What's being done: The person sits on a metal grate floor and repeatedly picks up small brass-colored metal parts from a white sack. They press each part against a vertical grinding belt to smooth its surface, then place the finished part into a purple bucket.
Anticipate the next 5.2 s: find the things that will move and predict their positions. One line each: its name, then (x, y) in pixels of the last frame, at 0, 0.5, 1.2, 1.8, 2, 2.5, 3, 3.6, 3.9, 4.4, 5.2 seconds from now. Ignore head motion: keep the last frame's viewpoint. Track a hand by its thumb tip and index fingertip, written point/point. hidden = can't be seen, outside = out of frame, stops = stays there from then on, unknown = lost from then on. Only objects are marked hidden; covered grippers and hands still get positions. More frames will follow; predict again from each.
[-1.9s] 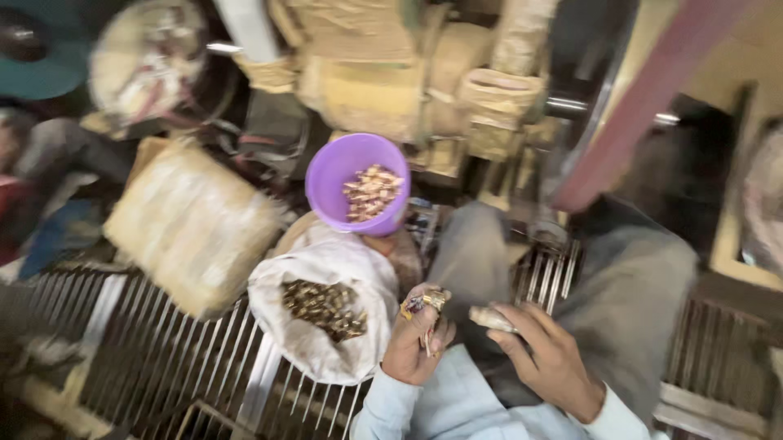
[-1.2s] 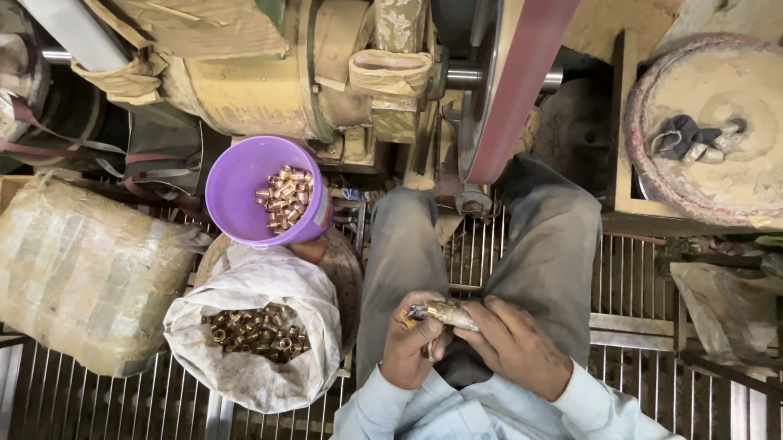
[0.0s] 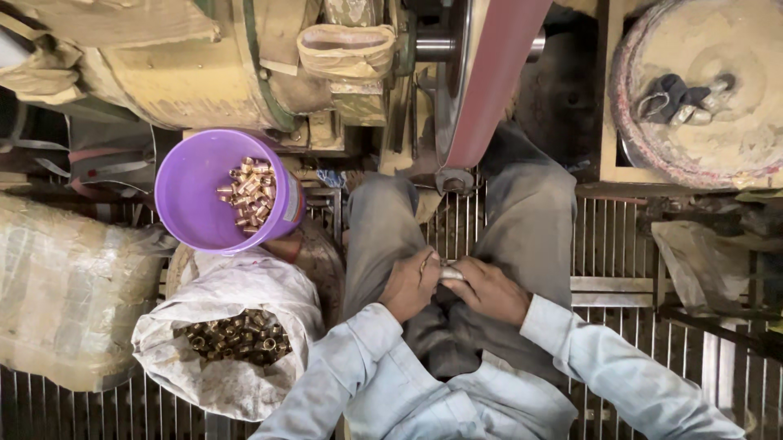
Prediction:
tapered metal holder rod: (454, 274) (453, 265) (457, 265) (453, 262) (459, 263) (483, 268) (480, 273) (483, 211) (483, 180) (482, 171) (479, 179)
small brass fitting: hidden hidden hidden hidden hidden (458, 266) (458, 270) (459, 211) (460, 180) stops
left hand: (436, 256)/(436, 270) (440, 250)/(436, 251) (436, 249)/(439, 254) (440, 249)/(437, 246) (437, 251)/(439, 252) (409, 260)/(421, 254) (458, 288)/(451, 249) (465, 220)/(472, 210) (467, 187)/(475, 184) stops
right hand: (448, 285)/(451, 271) (453, 250)/(457, 273) (463, 273)/(459, 258) (459, 257)/(457, 272) (459, 268)/(458, 269) (487, 276)/(487, 257) (488, 272)/(481, 271) (488, 220)/(488, 202) (489, 185)/(488, 173) (489, 175)/(488, 167) (485, 177)/(484, 186)

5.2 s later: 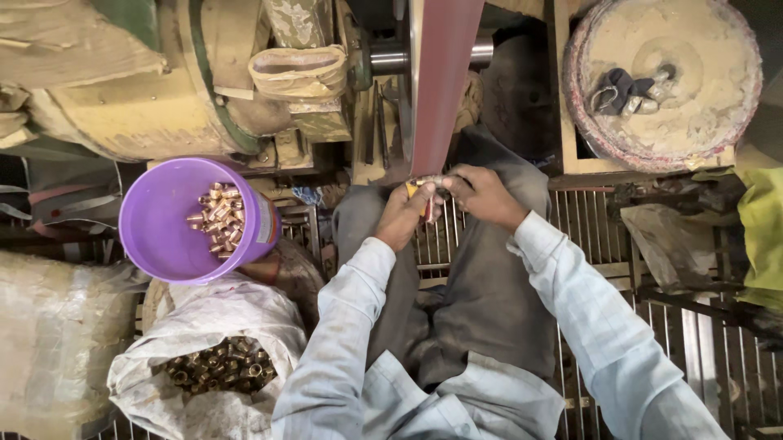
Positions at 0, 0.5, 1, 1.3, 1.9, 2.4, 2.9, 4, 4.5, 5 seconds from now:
tapered metal holder rod: (440, 182) (445, 199) (439, 174) (437, 172) (441, 173) (438, 171) (435, 172) (442, 178) (436, 172) (432, 171)
small brass fitting: (421, 181) (422, 201) (422, 174) (420, 171) (420, 174) (418, 173) (418, 172) (420, 180) (415, 174) (415, 173)
left hand: (430, 185)/(443, 186) (434, 207)/(437, 194) (435, 179)/(441, 179) (432, 176)/(440, 176) (433, 184)/(440, 176) (431, 180)/(438, 179) (430, 177)/(435, 178) (433, 189)/(436, 175) (429, 180)/(438, 176) (429, 179)/(435, 177)
right hand: (445, 180)/(446, 188) (448, 207)/(445, 195) (448, 171)/(447, 175) (445, 167)/(446, 176) (451, 176)/(448, 164) (446, 175)/(442, 168) (442, 169)/(444, 176) (447, 186)/(446, 170) (445, 177)/(440, 166) (441, 171)/(444, 172)

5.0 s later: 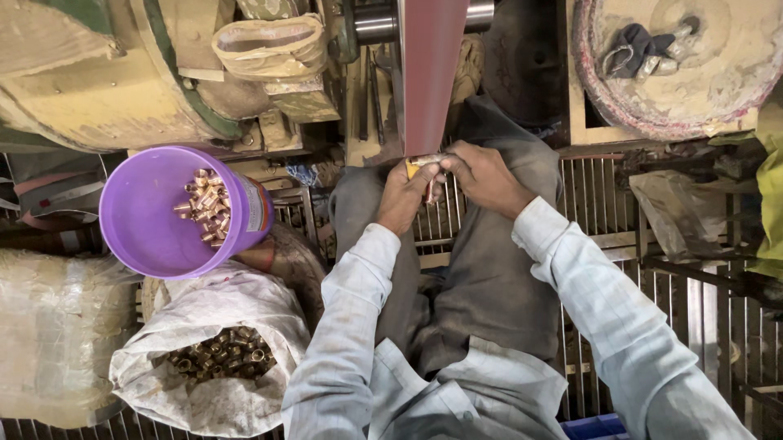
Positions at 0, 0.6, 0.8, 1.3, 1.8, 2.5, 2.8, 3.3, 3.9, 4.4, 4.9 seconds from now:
tapered metal holder rod: (436, 159) (436, 160) (438, 161) (445, 179) (444, 171) (439, 159) (445, 173) (421, 270) (348, 340) (359, 337) (380, 324)
small brass fitting: (417, 160) (417, 160) (418, 161) (424, 181) (424, 171) (420, 160) (422, 172) (393, 270) (330, 341) hidden hidden
left hand: (432, 166)/(439, 163) (432, 164)/(441, 163) (433, 163)/(443, 161) (438, 189)/(442, 177) (441, 182)/(443, 170) (437, 164)/(444, 166) (438, 179)/(447, 172) (378, 291)/(397, 246) (327, 342)/(326, 328) (125, 292)/(118, 294) (162, 374)/(179, 365)
right hand: (445, 159)/(448, 159) (446, 146)/(446, 170) (447, 144)/(438, 163) (451, 160)/(453, 190) (457, 176)/(448, 163) (446, 155)/(454, 164) (447, 156)/(457, 186) (435, 274)/(437, 260) (350, 345)/(353, 359) (362, 352)/(365, 331) (388, 332)/(375, 330)

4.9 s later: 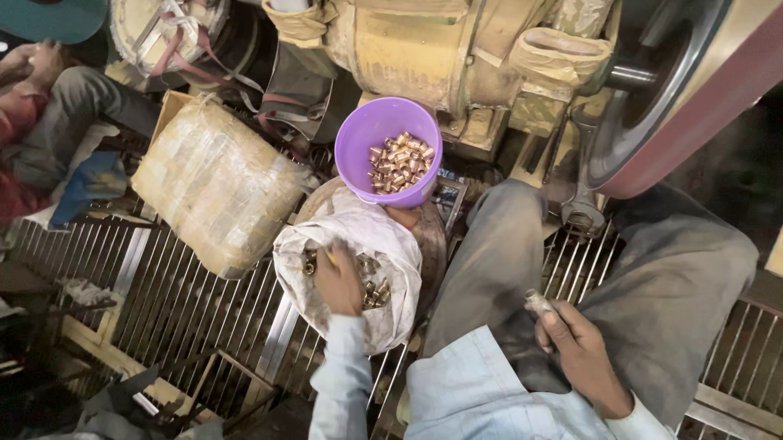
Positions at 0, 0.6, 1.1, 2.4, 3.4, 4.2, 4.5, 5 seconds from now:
tapered metal holder rod: (540, 304) (547, 309) (550, 320) (589, 311) (604, 315) (598, 263) (603, 263) (659, 290)
small brass fitting: hidden hidden hidden (571, 295) (586, 302) hidden hidden (638, 278)
left hand: (338, 243)/(344, 247) (380, 271)/(373, 262) (367, 278)/(349, 280) (572, 302)/(578, 294) (592, 287)/(588, 275) (602, 251)/(593, 257) (593, 247)/(584, 261) (581, 273)/(582, 271)
right hand: (548, 314)/(527, 309) (554, 320)/(537, 310) (554, 329)/(541, 318) (585, 327)/(601, 307) (603, 329)/(609, 312) (606, 268)/(597, 276) (612, 265)/(597, 266) (664, 300)/(659, 287)

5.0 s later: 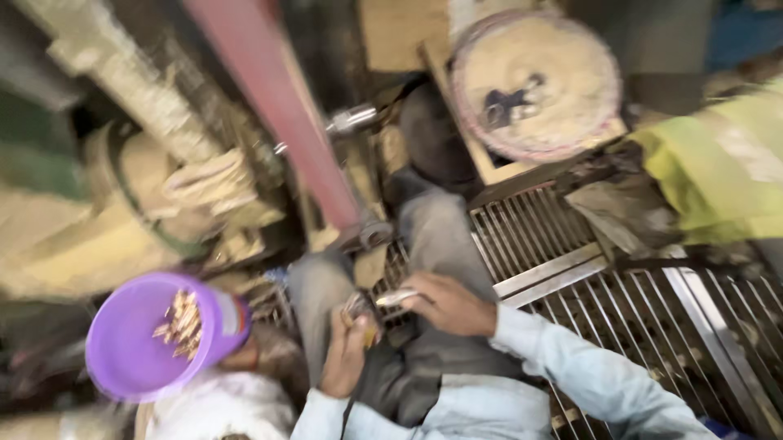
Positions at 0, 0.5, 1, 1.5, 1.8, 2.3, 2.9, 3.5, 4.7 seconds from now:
tapered metal holder rod: (401, 296) (397, 297) (379, 239) (378, 226) (379, 226) (377, 222) (379, 229) (381, 241) (377, 228)
small brass fitting: (383, 301) (377, 304) (365, 245) (363, 231) (363, 231) (362, 228) (363, 233) (364, 245) (362, 232)
left hand: (361, 321)/(363, 315) (380, 314)/(377, 289) (373, 252)/(378, 243) (370, 236)/(378, 232) (370, 235)/(378, 231) (369, 234)/(377, 229) (371, 235)/(380, 232) (372, 251)/(377, 242) (369, 234)/(377, 231)
right hand: (407, 303)/(402, 292) (401, 305)/(396, 289) (386, 237)/(382, 230) (384, 225)/(381, 221) (383, 225)/(381, 222) (384, 224)/(381, 219) (382, 224)/(388, 231) (386, 245)/(385, 233) (382, 221)/(385, 230)

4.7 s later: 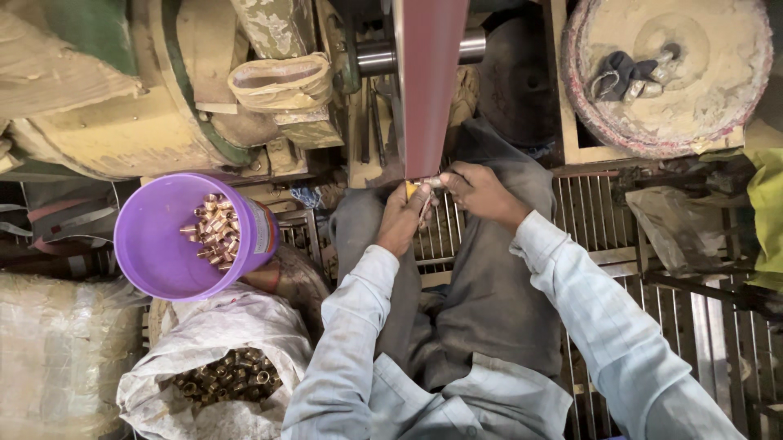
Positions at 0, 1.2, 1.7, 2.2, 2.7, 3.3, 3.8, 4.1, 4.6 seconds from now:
tapered metal holder rod: (436, 182) (441, 178) (439, 178) (441, 178) (444, 180) (445, 217) (440, 179) stops
small brass fitting: (417, 182) (421, 179) (421, 178) (423, 178) (424, 179) (425, 217) (420, 180) stops
left hand: (425, 187)/(433, 185) (429, 185)/(437, 181) (431, 182)/(437, 179) (431, 183)/(437, 178) (431, 183)/(437, 180) (432, 229)/(433, 208) (429, 188)/(440, 182) stops
right hand: (444, 176)/(442, 187) (446, 179)/(445, 172) (446, 170)/(450, 181) (448, 162)/(445, 183) (444, 159)/(459, 185) (453, 225)/(447, 205) (448, 183)/(441, 173) (449, 179)/(444, 174) (445, 173)/(449, 178)

